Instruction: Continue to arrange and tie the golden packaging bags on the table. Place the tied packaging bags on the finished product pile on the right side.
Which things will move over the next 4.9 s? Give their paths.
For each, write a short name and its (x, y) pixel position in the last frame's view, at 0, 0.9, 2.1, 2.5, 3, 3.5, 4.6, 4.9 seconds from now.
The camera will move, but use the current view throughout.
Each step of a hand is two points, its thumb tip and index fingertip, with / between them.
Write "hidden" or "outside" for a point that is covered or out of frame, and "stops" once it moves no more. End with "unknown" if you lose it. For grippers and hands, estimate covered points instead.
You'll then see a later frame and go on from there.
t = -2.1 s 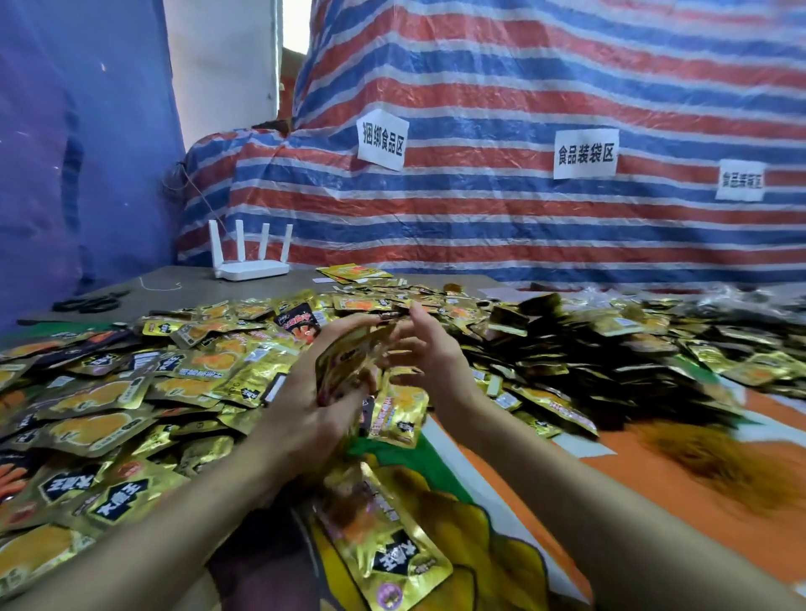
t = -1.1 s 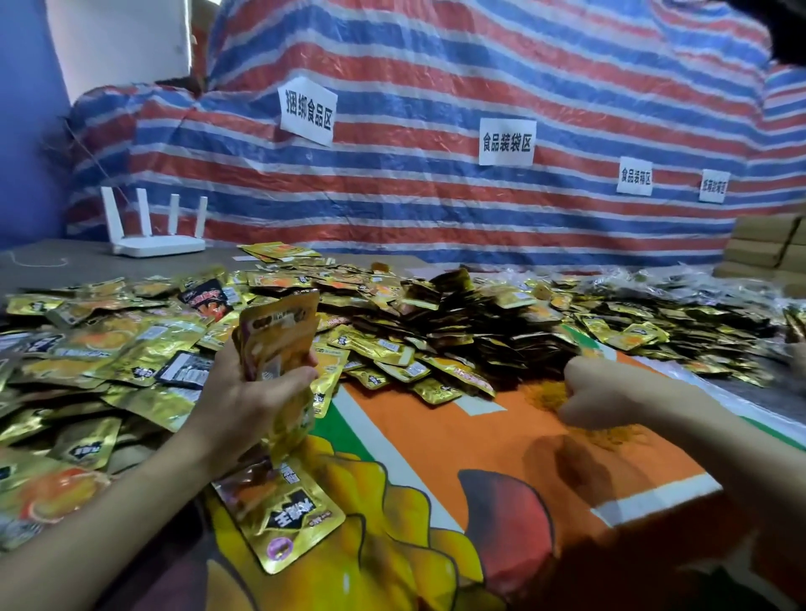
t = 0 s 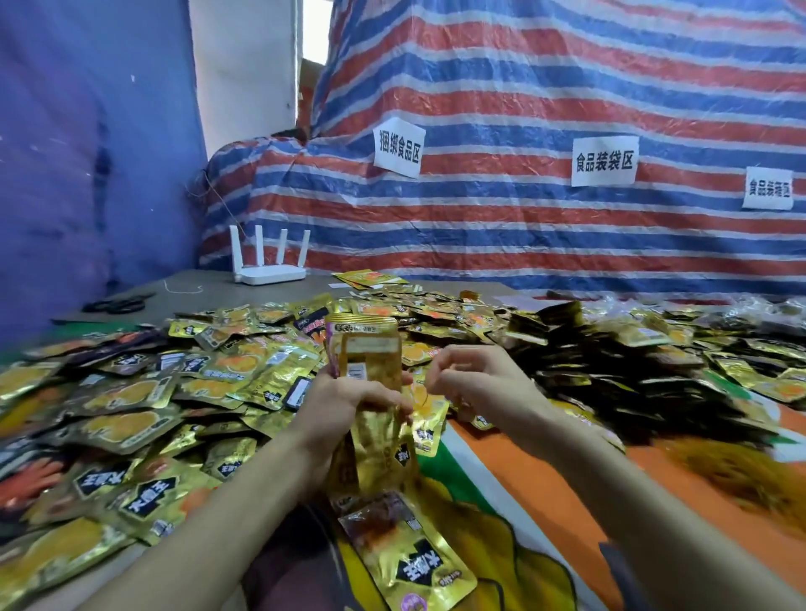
stack of golden snack packets: (371, 401) (370, 410) (365, 377) (362, 386) (397, 384) (563, 299) hidden hidden
yellow rubber band: hidden (446, 365) (373, 390) hidden hidden hidden hidden hidden
left hand: (401, 408)/(409, 389) (398, 406)/(426, 398) (375, 353)/(403, 346) (364, 354)/(397, 350) (423, 373)/(413, 376) (476, 413)/(463, 394) (379, 403)/(384, 397) (324, 448)/(336, 396)
right hand: (426, 385)/(428, 393) (447, 367)/(426, 347) (369, 428)/(392, 370) (375, 418)/(382, 363) (401, 445)/(408, 385) (555, 320)/(616, 291) (573, 300)/(594, 284) (410, 394)/(432, 373)

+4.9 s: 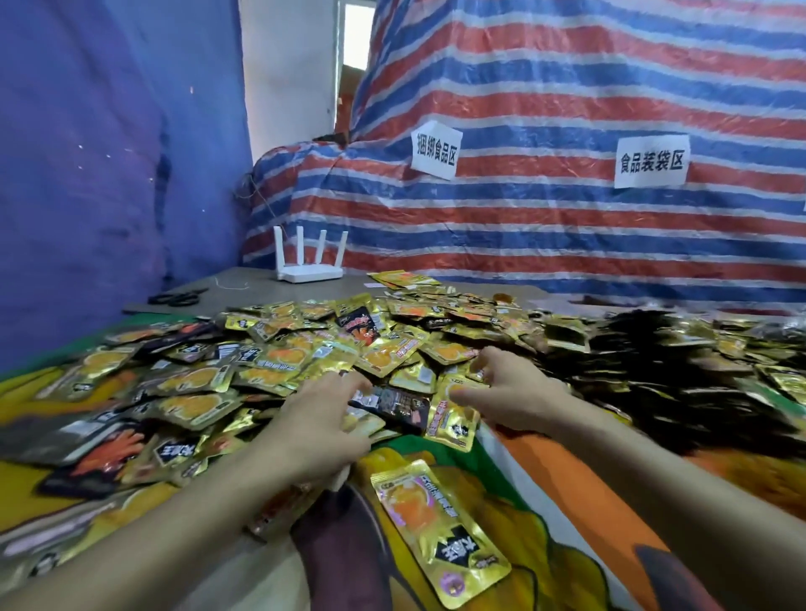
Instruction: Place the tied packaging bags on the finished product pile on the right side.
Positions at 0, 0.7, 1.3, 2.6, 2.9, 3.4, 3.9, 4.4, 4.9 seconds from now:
stack of golden and black snack packets: hidden (420, 440) (397, 416) (366, 353) (383, 394) (394, 370) (379, 352) (398, 363) (434, 387)
left hand: (368, 439)/(379, 391) (401, 457)/(404, 440) (365, 445)/(397, 387) (381, 340)/(386, 351) (400, 392)/(383, 363) (404, 386)/(398, 338) (388, 350)/(373, 324) (399, 356)/(385, 349) (447, 393)/(433, 354)
right hand: (448, 394)/(469, 375) (432, 408)/(485, 364) (439, 423)/(481, 404) (445, 376)/(454, 386) (443, 390)/(458, 394) (461, 321)/(465, 320) (401, 410)/(399, 359) (426, 370)/(432, 343) (461, 323)/(421, 346)

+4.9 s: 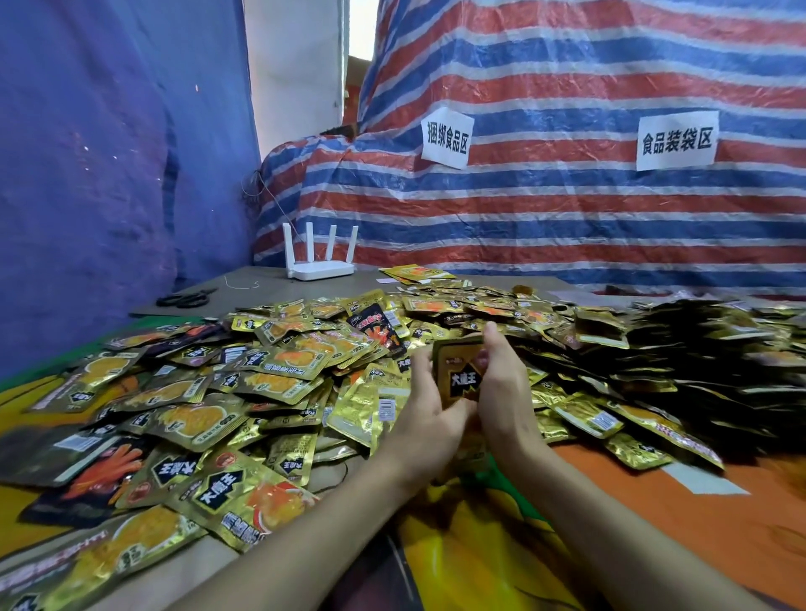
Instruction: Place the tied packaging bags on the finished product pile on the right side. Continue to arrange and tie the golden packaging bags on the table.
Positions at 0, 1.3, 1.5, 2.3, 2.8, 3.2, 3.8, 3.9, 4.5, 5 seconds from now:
stack of golden and black snack packets: (460, 391) (462, 417) (464, 418) (444, 408) (417, 409) (426, 401) (416, 410) stops
yellow rubber band: hidden hidden hidden hidden hidden hidden (446, 392) (449, 392) (463, 393) (470, 396)
left hand: (474, 398)/(457, 354) (485, 435)/(485, 376) (495, 442)/(490, 378) (477, 427)/(483, 381) (436, 421)/(453, 397) (447, 411)/(470, 393) (438, 433)/(447, 422) (436, 429)/(447, 423) (435, 421)/(464, 404) (437, 423)/(468, 396)
right hand: (490, 319)/(444, 345) (720, 410)/(721, 418) (800, 532)/(787, 522) (515, 383)/(519, 392) (454, 411)/(457, 420) (493, 359)/(473, 340) (442, 394)/(430, 368) (433, 406)/(427, 379) (463, 393)/(459, 373) (465, 395)/(471, 382)

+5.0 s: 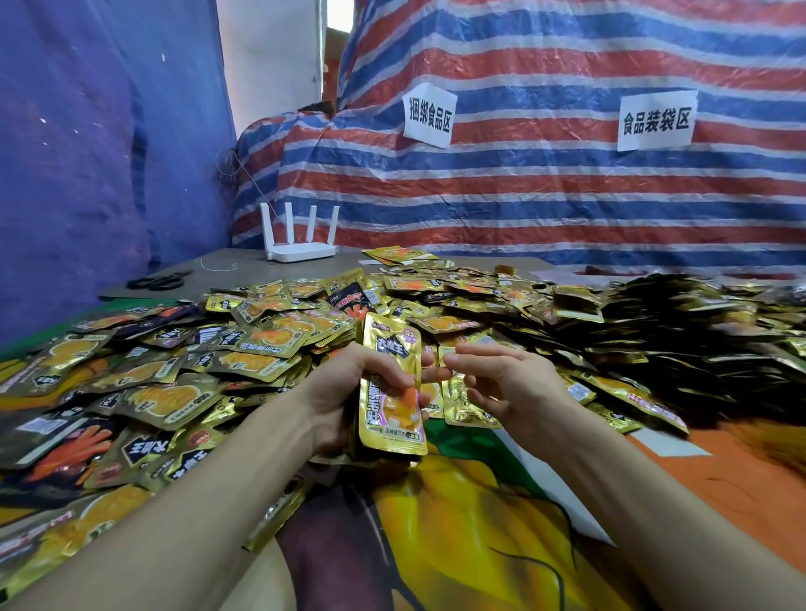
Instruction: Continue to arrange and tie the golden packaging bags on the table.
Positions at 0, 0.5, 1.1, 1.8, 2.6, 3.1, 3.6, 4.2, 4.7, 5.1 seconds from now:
stack of golden and black snack packets: (392, 384) (373, 373) (396, 383) (360, 334) (399, 359) (453, 351) (594, 247) hidden hidden hidden
yellow rubber band: (447, 368) (440, 369) (453, 335) (399, 360) (407, 364) hidden hidden hidden hidden hidden
left hand: (414, 395)/(446, 369) (401, 369)/(438, 338) (425, 393)/(444, 376) (381, 317)/(368, 315) (409, 331)/(430, 334) (490, 343)/(465, 364) (564, 317)/(561, 319) (446, 333)/(439, 328) (384, 411)/(338, 372) (388, 393)/(345, 379)
right hand: (442, 368)/(449, 356) (442, 366)/(437, 368) (456, 336)/(442, 299) (375, 389)/(393, 345) (396, 404)/(419, 350) (454, 398)/(482, 346) (586, 260)/(613, 243) (538, 272)/(572, 260) (418, 371)/(478, 376) (380, 397)/(425, 387)

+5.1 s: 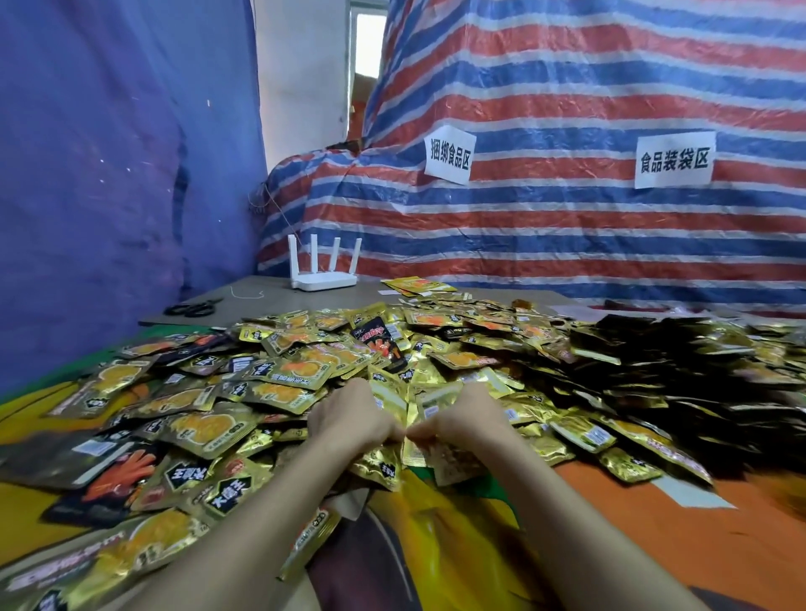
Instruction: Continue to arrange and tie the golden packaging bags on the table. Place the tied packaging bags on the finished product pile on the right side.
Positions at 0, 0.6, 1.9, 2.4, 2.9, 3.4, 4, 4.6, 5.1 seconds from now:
stack of golden snack packets: (388, 406) (376, 393) (441, 405) (433, 420) (412, 396) (459, 441) (451, 441) (396, 421) (403, 445)
left hand: (409, 428)/(368, 413) (396, 370)/(375, 361) (458, 444)/(446, 388) (467, 443)/(458, 381) (433, 405)/(424, 354) (491, 433)/(498, 362) (480, 456)/(493, 371) (428, 431)/(432, 389) (436, 451)/(460, 396)
right hand: (400, 432)/(445, 423) (423, 393)/(445, 374) (458, 346)/(420, 369) (469, 342)/(413, 373) (427, 363)/(414, 371) (602, 426)/(599, 429) (742, 521)/(747, 521) (442, 416)/(444, 416) (456, 419)/(459, 418)

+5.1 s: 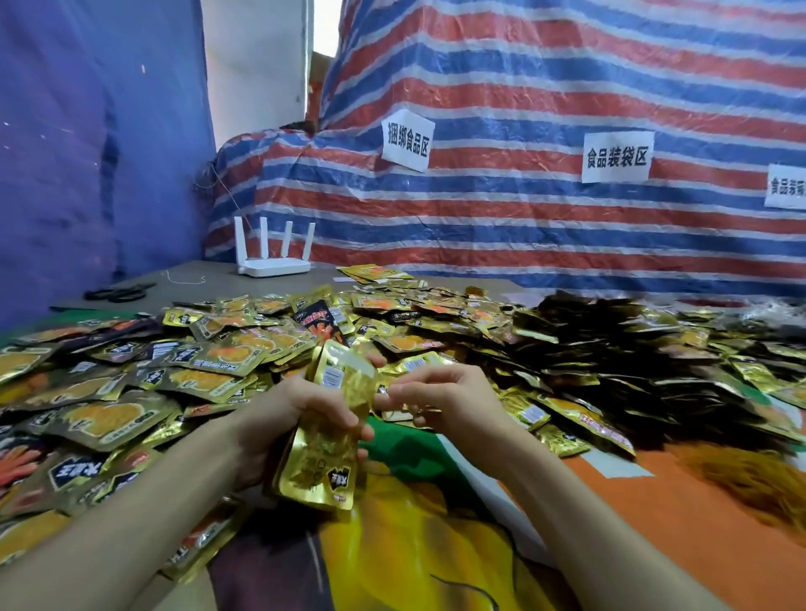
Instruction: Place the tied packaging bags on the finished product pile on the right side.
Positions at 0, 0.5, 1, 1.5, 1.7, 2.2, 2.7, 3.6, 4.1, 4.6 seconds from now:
stack of golden snack packets: (327, 426) (319, 430) (304, 413) (336, 413) (319, 376) (343, 368) (344, 376) (541, 417) (592, 442) (522, 410)
yellow rubber band: (382, 398) (404, 411) (398, 396) (393, 381) (386, 376) (368, 362) (339, 375) hidden hidden hidden
left hand: (359, 429)/(393, 374) (346, 435)/(395, 412) (337, 402)/(371, 366) (366, 410)/(376, 374) (334, 330)/(298, 295) (334, 322)/(364, 357) (337, 326)/(339, 344) (424, 390)/(412, 377) (403, 398)/(409, 393) (363, 404)/(357, 380)
right hand: (388, 398)/(389, 396) (397, 405)/(403, 396) (456, 360)/(456, 367) (395, 373)/(385, 345) (360, 402)/(364, 363) (336, 397)/(347, 357) (338, 413)/(345, 365) (566, 455)/(584, 415) (637, 458)/(613, 440) (524, 432)/(512, 385)

